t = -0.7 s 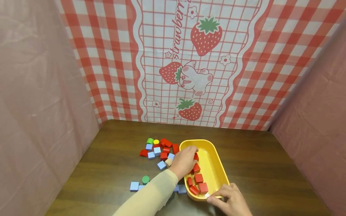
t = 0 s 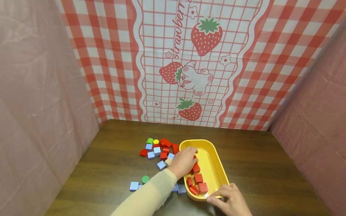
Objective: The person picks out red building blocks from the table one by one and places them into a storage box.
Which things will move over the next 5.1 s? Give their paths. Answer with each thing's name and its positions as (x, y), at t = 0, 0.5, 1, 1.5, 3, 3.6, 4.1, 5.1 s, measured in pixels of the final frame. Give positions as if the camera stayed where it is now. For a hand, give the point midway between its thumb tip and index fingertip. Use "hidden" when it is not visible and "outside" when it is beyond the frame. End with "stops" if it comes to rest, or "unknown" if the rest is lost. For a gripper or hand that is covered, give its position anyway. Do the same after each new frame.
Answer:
red rectangular block: (176, 148) (176, 148) (177, 147) (176, 137) hidden (195, 154) (194, 150) (191, 155)
left hand: (201, 156) (180, 143) (182, 145) (180, 136) (194, 151) (196, 156) (198, 153) (182, 141)

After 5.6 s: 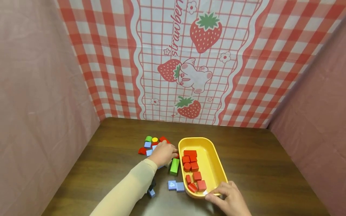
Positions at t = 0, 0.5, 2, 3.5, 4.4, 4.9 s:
red cylinder block: (177, 156) (176, 156) (203, 169) stops
red cube block: (162, 155) (162, 155) (162, 155) (163, 154) (191, 163) (210, 179)
left hand: (181, 153) (181, 156) (206, 169) (166, 158) (196, 164) (212, 181)

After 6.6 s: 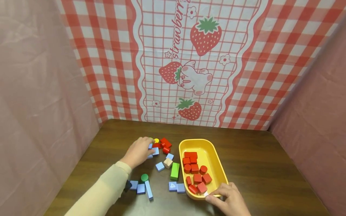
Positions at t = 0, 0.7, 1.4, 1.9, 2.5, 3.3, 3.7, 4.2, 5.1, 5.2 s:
red half-round block: hidden hidden (186, 161) (204, 163) (209, 166) stops
red cylinder block: (167, 151) (167, 151) (167, 151) (167, 151) (167, 151) hidden hidden hidden (194, 152) (199, 155)
left hand: (160, 147) (146, 154) (192, 159) (206, 165) (207, 168) (184, 144) (175, 152) (175, 154) (201, 152) (205, 155)

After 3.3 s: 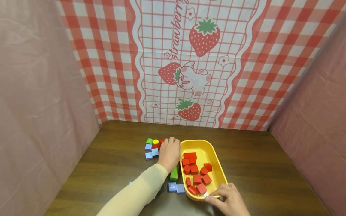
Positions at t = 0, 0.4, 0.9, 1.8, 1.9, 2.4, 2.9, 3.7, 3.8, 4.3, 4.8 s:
red cylinder block: hidden hidden hidden (193, 153) (198, 155) (203, 162) (202, 161) (194, 166) stops
small red block: (165, 148) (165, 148) (165, 148) (165, 148) (165, 148) (165, 148) (165, 148) (165, 148) (165, 148) (167, 143) (168, 140)
left hand: (184, 145) (175, 152) (175, 154) (201, 152) (205, 155) (208, 164) (206, 164) (206, 161) (205, 157) (175, 145) (179, 144)

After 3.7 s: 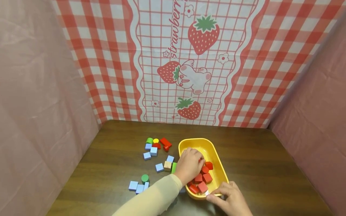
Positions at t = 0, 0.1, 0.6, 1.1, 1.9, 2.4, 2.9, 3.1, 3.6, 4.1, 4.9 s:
small red block: (167, 148) (167, 148) (169, 144) (171, 141) (200, 157) (199, 162) (199, 167) stops
long red block: (166, 142) (166, 142) (166, 142) (166, 142) (166, 142) (166, 142) (166, 142) (168, 143) (171, 145) (171, 146) (200, 148)
left hand: (206, 160) (206, 156) (175, 144) (179, 143) (206, 160) (204, 162) (194, 140) (179, 136) (175, 145) (176, 146) (205, 149)

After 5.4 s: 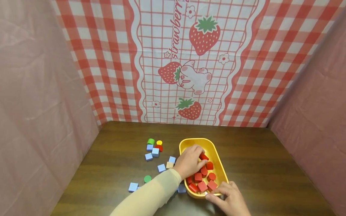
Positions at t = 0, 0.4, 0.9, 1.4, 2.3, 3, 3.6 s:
red wedge block: (159, 148) (159, 148) (159, 148) hidden hidden hidden (194, 155)
left hand: (208, 158) (208, 160) (204, 153) (165, 143) unknown

